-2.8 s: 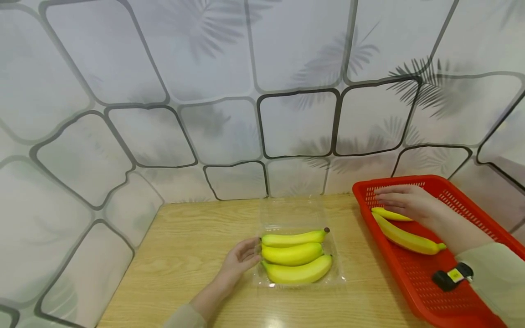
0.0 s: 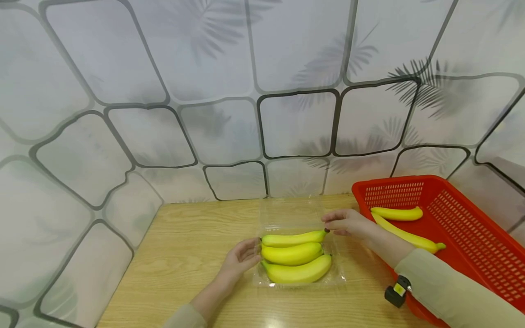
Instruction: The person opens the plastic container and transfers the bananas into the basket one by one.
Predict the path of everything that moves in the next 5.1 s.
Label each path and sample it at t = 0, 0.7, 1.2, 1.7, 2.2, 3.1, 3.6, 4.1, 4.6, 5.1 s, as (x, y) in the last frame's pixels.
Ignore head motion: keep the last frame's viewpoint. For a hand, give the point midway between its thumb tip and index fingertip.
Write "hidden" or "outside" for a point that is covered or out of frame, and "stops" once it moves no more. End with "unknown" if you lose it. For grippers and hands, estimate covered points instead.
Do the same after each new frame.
yellow banana: (293, 240) (293, 240) (293, 240) (293, 239) (293, 240) (293, 239) (294, 239) (296, 239) (301, 239) (304, 237)
right hand: (324, 223) (323, 229) (324, 230) (324, 231) (325, 230) (323, 226) (322, 224) (321, 220) (322, 216) (325, 210)

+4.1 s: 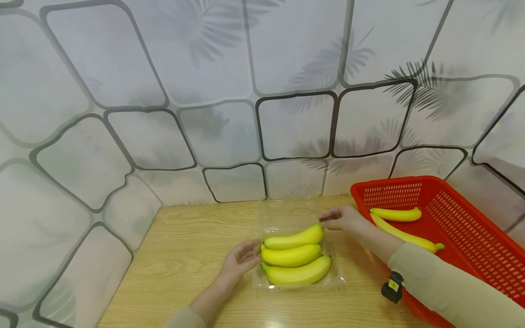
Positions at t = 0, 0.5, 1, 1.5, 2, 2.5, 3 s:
yellow banana: (295, 241) (301, 240) (304, 238) (309, 230) (318, 222) (330, 217) (342, 208)
right hand: (320, 221) (321, 217) (324, 211) (331, 203) (341, 196) (354, 190) (372, 185)

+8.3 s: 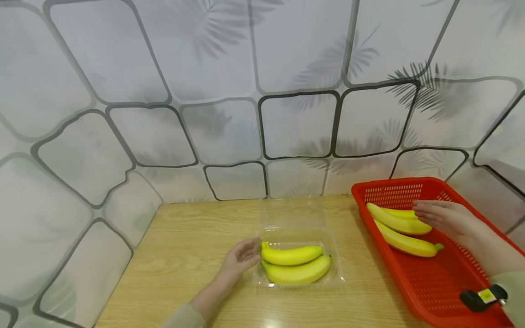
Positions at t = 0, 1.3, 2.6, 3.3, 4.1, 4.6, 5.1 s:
right hand: (416, 203) (370, 204) (338, 217) (314, 227) (301, 239) (297, 242) (294, 242)

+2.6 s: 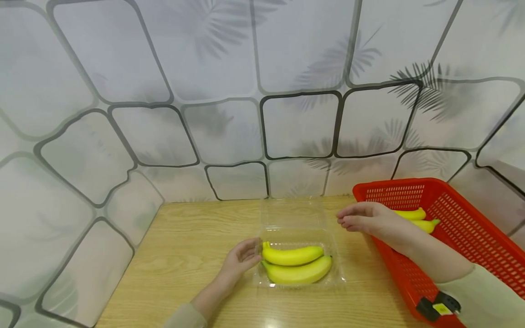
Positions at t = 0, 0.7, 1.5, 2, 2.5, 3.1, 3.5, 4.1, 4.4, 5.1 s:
right hand: (339, 218) (315, 227) (302, 239) (298, 242) (295, 242) (286, 246) stops

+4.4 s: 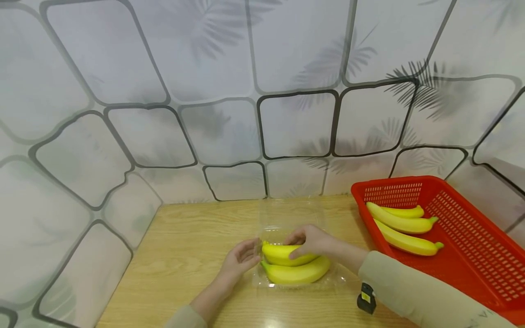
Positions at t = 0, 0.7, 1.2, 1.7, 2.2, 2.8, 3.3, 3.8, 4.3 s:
yellow banana: (291, 254) (291, 251) (292, 248) (295, 245) (302, 236) (313, 223) (328, 214) (343, 203) (361, 200)
right hand: (286, 252) (286, 249) (287, 247) (290, 242) (298, 233) (310, 220) (323, 210) (338, 199) (357, 195)

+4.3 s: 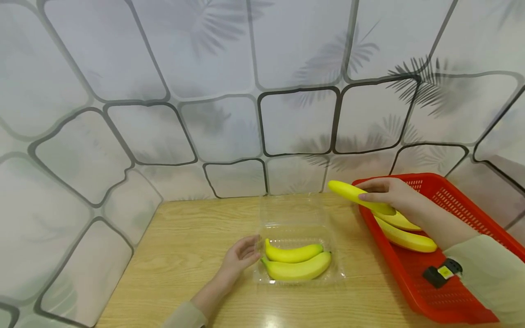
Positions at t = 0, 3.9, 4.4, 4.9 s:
yellow banana: (362, 198) (415, 223) stops

